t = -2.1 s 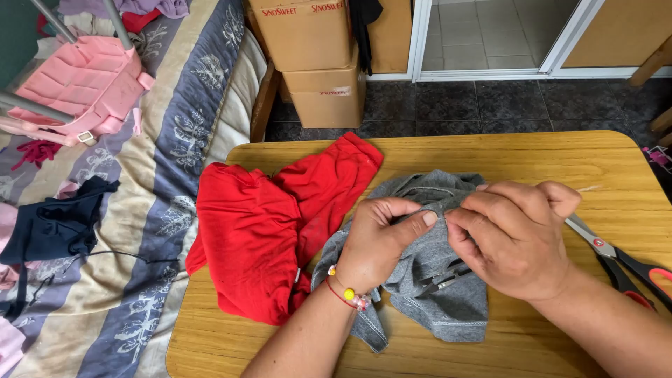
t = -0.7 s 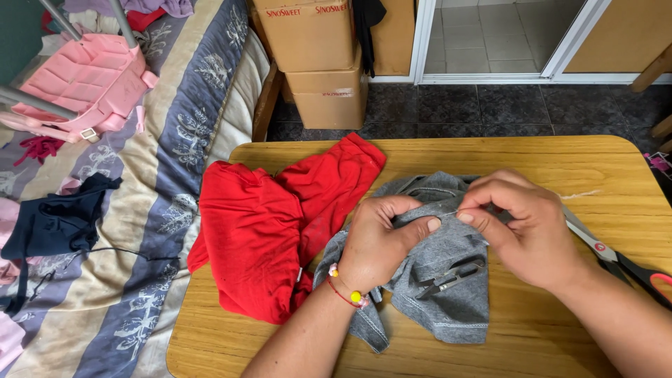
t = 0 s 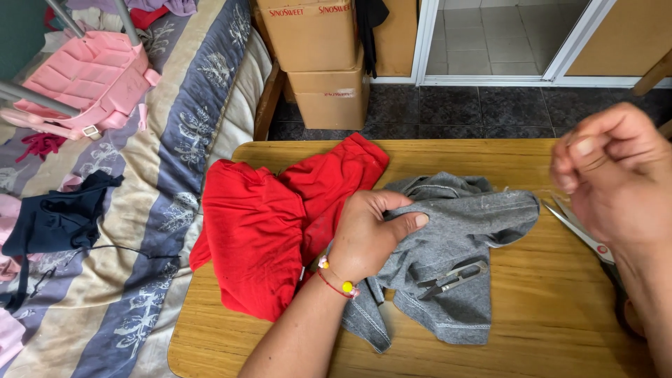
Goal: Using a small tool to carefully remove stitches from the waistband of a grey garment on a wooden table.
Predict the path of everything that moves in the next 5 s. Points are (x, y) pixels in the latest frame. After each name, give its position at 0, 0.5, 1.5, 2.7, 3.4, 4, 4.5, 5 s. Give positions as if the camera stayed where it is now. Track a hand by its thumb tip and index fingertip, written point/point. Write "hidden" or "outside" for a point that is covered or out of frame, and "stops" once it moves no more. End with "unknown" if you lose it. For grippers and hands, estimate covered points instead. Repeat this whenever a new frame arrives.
left hand: (426, 218)/(419, 219) (437, 223)/(422, 229) (442, 221)/(437, 229) (441, 221)/(439, 228) (442, 236)/(426, 236) (442, 227)/(424, 234) (449, 232)/(437, 230) (443, 228)/(435, 224)
right hand: (573, 143)/(589, 144) (476, 205)/(472, 205) (456, 219)/(458, 221) (457, 224)/(454, 219) (466, 216)/(465, 226) (490, 190)/(494, 187) (448, 231)/(460, 230) (534, 162)/(547, 169)

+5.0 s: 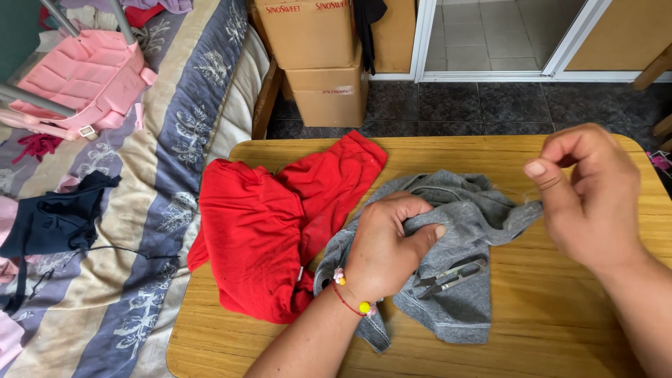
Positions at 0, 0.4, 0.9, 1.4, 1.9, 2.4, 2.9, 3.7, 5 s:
left hand: (442, 227)/(434, 222) (448, 232)/(446, 226) (409, 205)/(409, 201) (446, 215)/(415, 241) (450, 230)/(416, 249) (442, 236)/(415, 250) (438, 237)/(414, 248) (428, 248)/(420, 250) (442, 237)/(430, 252)
right hand: (533, 159)/(547, 166) (461, 225)/(453, 206) (471, 210)/(476, 205) (439, 251)/(437, 240) (462, 221)/(458, 214) (520, 174)/(518, 185) (468, 223)/(470, 213) (484, 212)/(494, 208) (470, 235)/(463, 221)

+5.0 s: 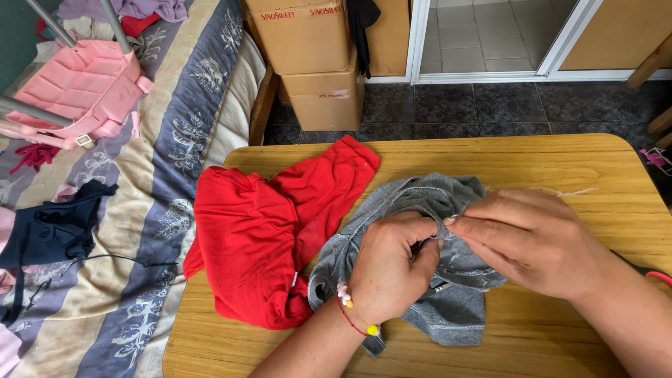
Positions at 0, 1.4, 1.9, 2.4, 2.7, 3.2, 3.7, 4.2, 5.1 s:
left hand: (433, 241)/(422, 256) (422, 251)/(410, 254) (427, 254)/(415, 258) (419, 254)/(408, 254) (419, 249)/(409, 251) (416, 253)/(410, 254) (448, 231)/(449, 238) (441, 237)/(424, 249) (441, 222)/(422, 253)
right hand: (461, 238)/(453, 225) (471, 218)/(498, 221) (456, 239)/(459, 228) (500, 194)/(494, 204) (468, 225)/(458, 218) (473, 213)/(470, 192) (457, 245)/(456, 215) (475, 205)/(470, 213) (457, 232)/(456, 224)

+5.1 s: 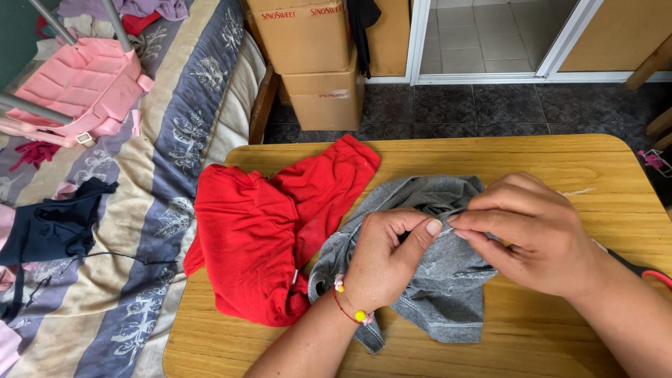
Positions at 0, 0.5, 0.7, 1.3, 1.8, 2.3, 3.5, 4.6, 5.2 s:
grey garment: (430, 257) (429, 257) (428, 256) (429, 257) (428, 257) (428, 256) (425, 254) (430, 256) (447, 261)
left hand: (442, 220)/(423, 251) (440, 220)/(407, 250) (436, 217)/(401, 248) (442, 222)/(404, 250) (439, 219)/(408, 251) (436, 219)/(404, 250) (434, 214)/(421, 240) (416, 224)/(428, 226) (436, 248)/(427, 261)
right hand: (457, 230)/(456, 222) (469, 213)/(471, 212) (504, 182)/(510, 187) (463, 223)/(465, 221) (455, 233)/(455, 224) (492, 188)/(492, 199) (479, 217)/(503, 220) (471, 226)/(475, 229) (455, 238)/(447, 231)

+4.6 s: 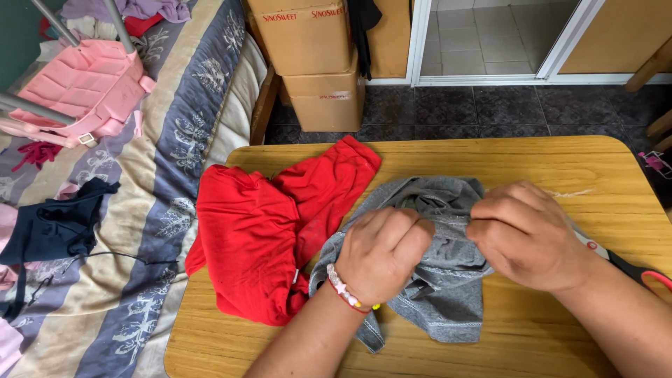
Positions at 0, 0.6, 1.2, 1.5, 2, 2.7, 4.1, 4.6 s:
grey garment: (430, 258) (447, 263) (445, 259) (444, 254) (444, 251) (445, 262) (434, 263) (435, 258)
left hand: (416, 226)/(428, 228) (436, 250)/(427, 263) (447, 257)/(432, 271) (445, 256)/(432, 270) (443, 250)/(433, 268) (456, 218)/(468, 195) (450, 223)/(442, 226) (438, 225)/(402, 245)
right hand: (471, 229)/(475, 231) (455, 240)/(448, 234) (453, 238)/(456, 242) (477, 208)/(479, 215) (503, 194)/(497, 203) (603, 168)/(595, 166) (493, 222)/(484, 181) (501, 184)/(490, 191)

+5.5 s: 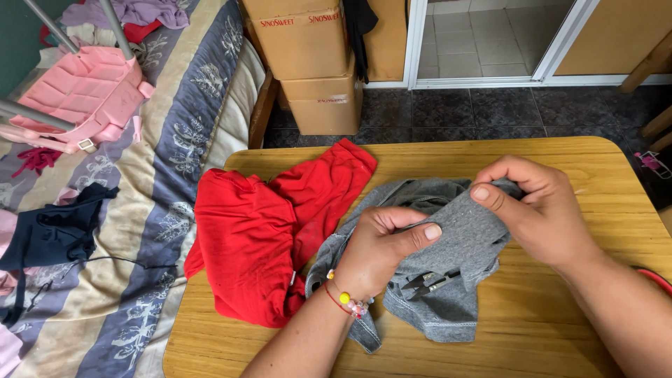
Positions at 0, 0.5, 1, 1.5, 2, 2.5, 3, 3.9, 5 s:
left hand: (439, 232)/(435, 238) (434, 223)/(437, 225) (434, 221)/(432, 235) (432, 223)/(438, 225) (433, 222)/(429, 233) (431, 222)/(432, 227) (435, 236)/(398, 246) (429, 225)/(413, 252) (432, 226)/(412, 251)
right hand: (473, 189)/(476, 192) (454, 219)/(449, 212) (466, 212)/(466, 218) (452, 224)/(449, 211) (480, 207)/(492, 215) (460, 211)/(462, 207) (482, 176)/(478, 164) (457, 242)/(452, 241) (449, 256)/(450, 224)

